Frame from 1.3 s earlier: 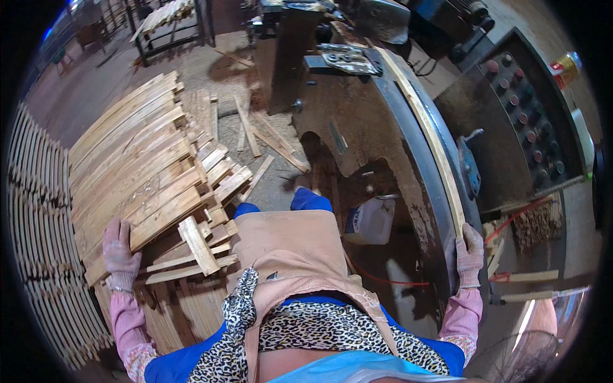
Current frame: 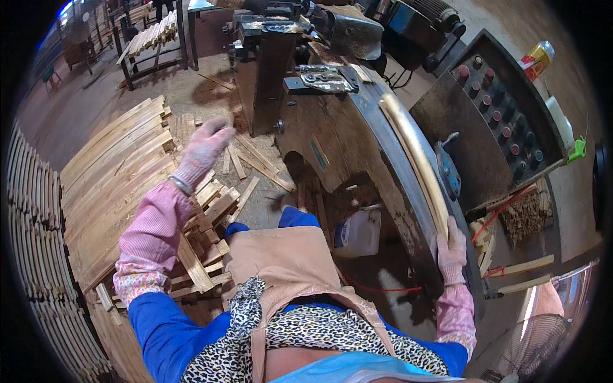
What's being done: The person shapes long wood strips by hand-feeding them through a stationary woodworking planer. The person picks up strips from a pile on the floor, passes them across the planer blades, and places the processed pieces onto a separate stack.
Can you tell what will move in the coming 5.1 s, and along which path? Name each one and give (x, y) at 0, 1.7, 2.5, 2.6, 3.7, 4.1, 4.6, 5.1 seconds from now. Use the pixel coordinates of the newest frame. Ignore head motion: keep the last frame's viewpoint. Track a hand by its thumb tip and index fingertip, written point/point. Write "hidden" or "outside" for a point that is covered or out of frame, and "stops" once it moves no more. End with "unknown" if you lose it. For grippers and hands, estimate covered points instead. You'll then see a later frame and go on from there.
pair of wood strips: (418, 161) (372, 94) hidden hidden hidden hidden hidden hidden
pair of wood strips: hidden (222, 122) (403, 143) (415, 151) (394, 124) (373, 86) hidden hidden
pair of wood strips: hidden hidden hidden (133, 230) (130, 228) (161, 161) (395, 134) (387, 72)
left hand: (234, 130)/(229, 119) (240, 125)/(259, 106) (153, 208)/(144, 183) (137, 239)/(122, 213) (122, 244)/(114, 215) (158, 165)/(166, 140) (191, 157)/(182, 124) (152, 191)/(139, 169)
right hand: (441, 233)/(452, 214) (324, 159)/(317, 128) (435, 222)/(447, 203) (441, 229)/(453, 212) (424, 182)/(428, 170) (371, 125)/(375, 111) (420, 206)/(431, 181) (401, 120)/(410, 105)

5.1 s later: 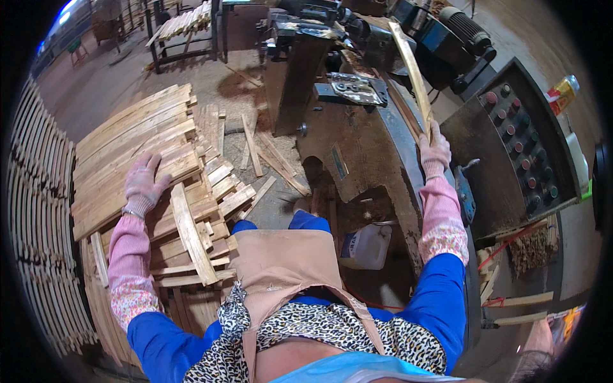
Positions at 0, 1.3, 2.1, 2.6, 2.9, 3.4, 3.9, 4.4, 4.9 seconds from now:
pair of wood strips: (414, 88) (395, 99) hidden hidden hidden hidden hidden hidden hidden
pair of wood strips: (134, 196) (295, 107) (401, 74) (426, 163) (404, 113) (409, 98) hidden hidden hidden
pair of wood strips: hidden hidden (135, 185) (135, 185) (134, 188) (274, 107) (439, 163) (411, 102) (412, 126)
left hand: (166, 180)/(156, 157) (253, 119)/(268, 85) (143, 192)/(138, 157) (137, 193)/(139, 158) (141, 193)/(142, 162) (270, 112)/(287, 90) (161, 145)/(154, 119) (137, 163)/(127, 144) (116, 192)/(113, 166)
right hand: (423, 139)/(434, 124) (377, 183)/(382, 151) (415, 129)/(429, 117) (446, 234)/(456, 220) (423, 159)/(432, 145) (340, 170)/(343, 140) (436, 222)/(450, 211) (413, 166)/(419, 161) (432, 185)/(437, 177)

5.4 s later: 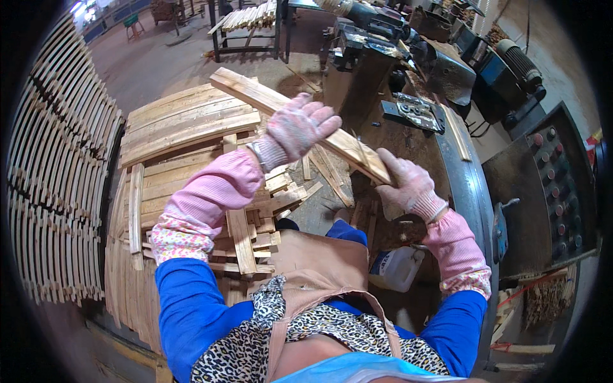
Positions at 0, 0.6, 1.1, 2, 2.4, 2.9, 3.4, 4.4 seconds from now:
pair of wood strips: (302, 123) (479, 184) (461, 118) (474, 137) (474, 137) hidden hidden hidden
pair of wood strips: hidden hidden hidden (297, 106) (449, 159) (467, 122) (468, 175) hidden
left hand: (319, 133)/(333, 119) (198, 86)/(183, 76) (196, 91)/(183, 97) (314, 132)/(296, 97) (305, 115)/(310, 80) (215, 118)/(209, 110) (203, 116)/(198, 113) (242, 173)/(247, 144)
right hand: (385, 190)/(386, 153) (477, 264)/(494, 250) (475, 195)/(487, 184) (410, 170)/(414, 143) (454, 253)/(470, 228) (472, 183)/(482, 174) (472, 249)/(478, 241) (461, 227)/(475, 209)

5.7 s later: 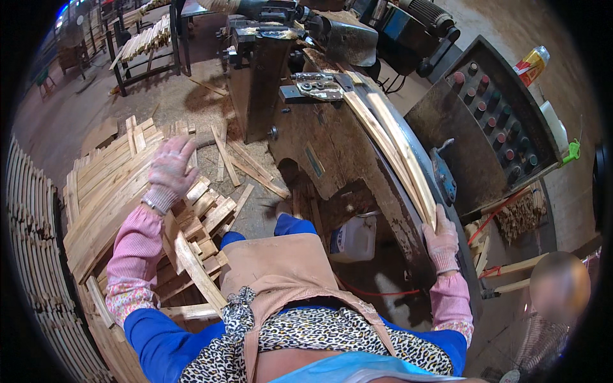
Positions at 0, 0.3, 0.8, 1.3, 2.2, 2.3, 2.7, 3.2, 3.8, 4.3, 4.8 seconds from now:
pair of wood strips: (397, 153) (393, 139) (379, 90) (408, 147) (410, 112) (410, 112) hidden hidden hidden hidden hidden
pair of wood strips: hidden (124, 217) (124, 217) (157, 191) (246, 138) (313, 138) (424, 155) (388, 93) (404, 118) (375, 104) hidden
pair of wood strips: hidden hidden hidden hidden hidden hidden hidden hidden hidden (237, 125) (410, 152)
left hand: (195, 169)/(194, 141) (155, 211)/(148, 187) (118, 244)/(103, 219) (113, 222)/(105, 200) (183, 129)/(198, 99) (195, 127)/(198, 94) (151, 167)/(140, 136) (149, 163)/(143, 135) (143, 165)/(141, 140) (250, 129)/(262, 103) (119, 204)/(107, 182)
right hand: (424, 223)/(439, 201) (425, 210)/(439, 188) (403, 146)/(419, 129) (421, 208)/(426, 194) (308, 174)/(304, 149) (352, 180)/(351, 156) (422, 204)/(434, 191) (392, 142)/(395, 138) (397, 149)/(399, 144) (341, 178)/(335, 144) (432, 217)/(444, 199)

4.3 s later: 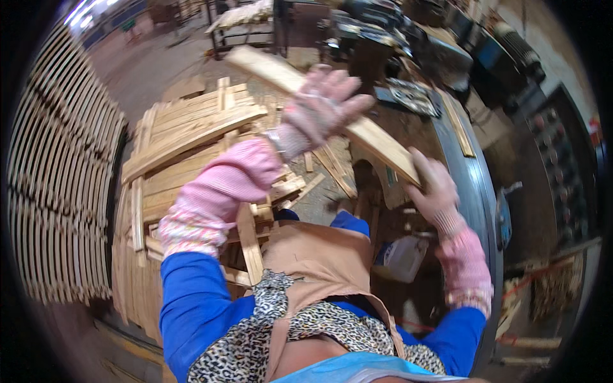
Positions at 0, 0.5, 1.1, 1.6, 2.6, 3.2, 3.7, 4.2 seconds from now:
pair of wood strips: (330, 110) (477, 183) (462, 133) (458, 133) hidden hidden hidden hidden
pair of wood strips: (192, 144) (192, 144) (193, 145) (205, 134) (484, 150) (485, 135) (454, 105) (461, 140)
pair of long wood strips: (140, 177) (140, 177) (140, 177) (140, 177) (140, 177) (137, 145) (139, 160) (157, 130)
left hand: (342, 117)/(359, 96) (190, 153)/(185, 130) (182, 157)/(183, 135) (190, 149)/(190, 123) (181, 146)/(176, 129) (144, 154)/(134, 154) (140, 177)/(135, 172) (154, 149)/(152, 140)
right hand: (412, 186)/(415, 152) (479, 252)/(495, 238) (471, 207)/(481, 195) (470, 186)/(477, 176) (482, 221)/(498, 206) (491, 196)/(501, 185) (463, 161)/(472, 152) (473, 194)/(480, 184)

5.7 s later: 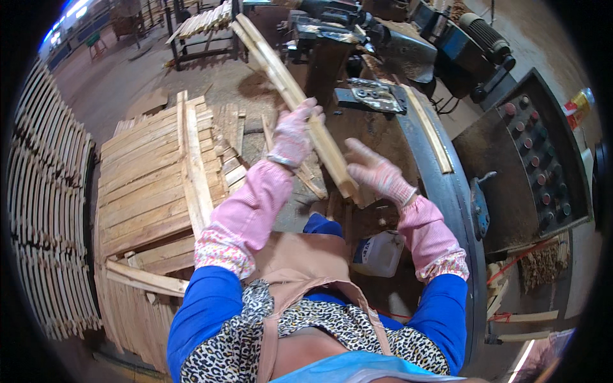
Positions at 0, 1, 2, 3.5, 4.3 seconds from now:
pair of long wood strips: (297, 103) (442, 99) (431, 126) (413, 126) hidden
long curved wood strips: (193, 168) (198, 171) (230, 127) (296, 125) (427, 119)
left hand: (309, 102)/(310, 102) (206, 154)/(203, 134) (222, 77)/(207, 65) (281, 108)/(271, 98) (163, 233)/(166, 209)
right hand: (349, 172)/(350, 143) (450, 151)/(466, 140) (447, 160)/(450, 155) (350, 162)/(350, 151) (439, 145)/(443, 142)

